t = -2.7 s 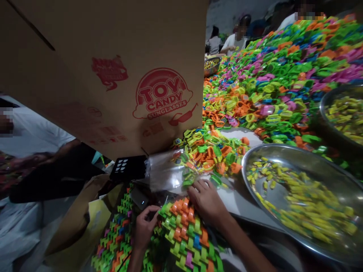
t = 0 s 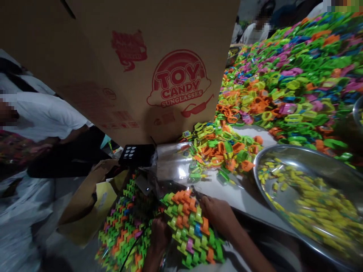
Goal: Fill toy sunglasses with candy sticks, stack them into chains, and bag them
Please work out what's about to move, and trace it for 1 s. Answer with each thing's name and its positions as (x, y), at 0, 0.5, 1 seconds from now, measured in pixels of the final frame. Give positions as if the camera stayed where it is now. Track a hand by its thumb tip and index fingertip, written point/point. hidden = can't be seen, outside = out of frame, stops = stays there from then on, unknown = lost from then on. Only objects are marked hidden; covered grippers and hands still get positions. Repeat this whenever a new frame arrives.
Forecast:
clear plastic bag: (179, 202) (180, 205) (185, 215)
right hand: (204, 202)/(205, 207) (208, 206)/(208, 212) (216, 220)/(214, 225)

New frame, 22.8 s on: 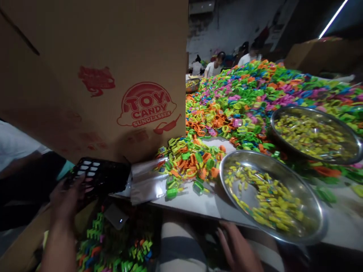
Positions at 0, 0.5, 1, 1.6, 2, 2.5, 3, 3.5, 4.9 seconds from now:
black plastic grid tray: (95, 176) (162, 196) (191, 220) (204, 222) (209, 235) (210, 233) (197, 251) (202, 229) (204, 233)
green toy sunglasses: (199, 185) (199, 185) (222, 209) (211, 200) (206, 194) (196, 199) (175, 214) (185, 196) (187, 201)
green toy sunglasses: (172, 193) (172, 193) (172, 193) (172, 193) (172, 193) (172, 193) (172, 193) (209, 199) (190, 210)
left hand: (88, 177)/(85, 175) (148, 208)/(143, 200) (190, 242)/(179, 229) (196, 215)/(196, 224) (201, 225)/(199, 228) (202, 215)/(201, 223) (182, 229)/(178, 224) (192, 215)/(188, 216) (191, 218)/(189, 222)
right hand: (217, 225)/(213, 212) (211, 202)/(209, 200) (209, 208)/(208, 211) (204, 203)/(205, 208) (198, 200)/(201, 206) (199, 208)/(194, 204) (186, 191)/(182, 192) (201, 204)/(199, 206) (192, 214)/(187, 217)

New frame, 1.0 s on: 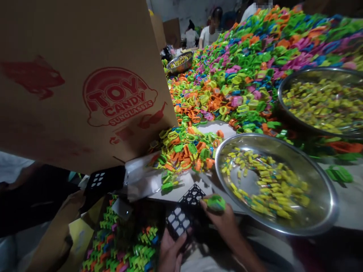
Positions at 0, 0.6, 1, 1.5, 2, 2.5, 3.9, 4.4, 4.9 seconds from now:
black plastic grid tray: (186, 213) (199, 215) (205, 227) (206, 223) (194, 239) (197, 221) (201, 222) (189, 233) (192, 221)
green toy sunglasses: (216, 203) (202, 195) (199, 188) (190, 192) (171, 207) (179, 190) (182, 194) (171, 192) (175, 187)
green toy sunglasses: (168, 186) (168, 186) (168, 186) (168, 186) (168, 186) (204, 190) (186, 202) (176, 202) (180, 197)
yellow toy sunglasses: hidden hidden hidden hidden hidden (170, 185) (170, 185) (170, 185) (202, 186)
left hand: (186, 234)/(177, 220) (191, 209)/(193, 214) (195, 219)/(196, 218) (197, 208)/(199, 212) (179, 221)/(178, 214) (186, 208)/(186, 207) (187, 210)/(188, 211) (176, 211)/(180, 212) (183, 210)/(184, 209)
right hand: (202, 202)/(203, 204) (198, 196)/(199, 201) (193, 193)/(197, 198) (195, 199)/(190, 196) (181, 184)/(178, 185) (195, 197)/(194, 199) (187, 207)/(182, 210) (179, 180)/(175, 178) (193, 192)/(193, 194)

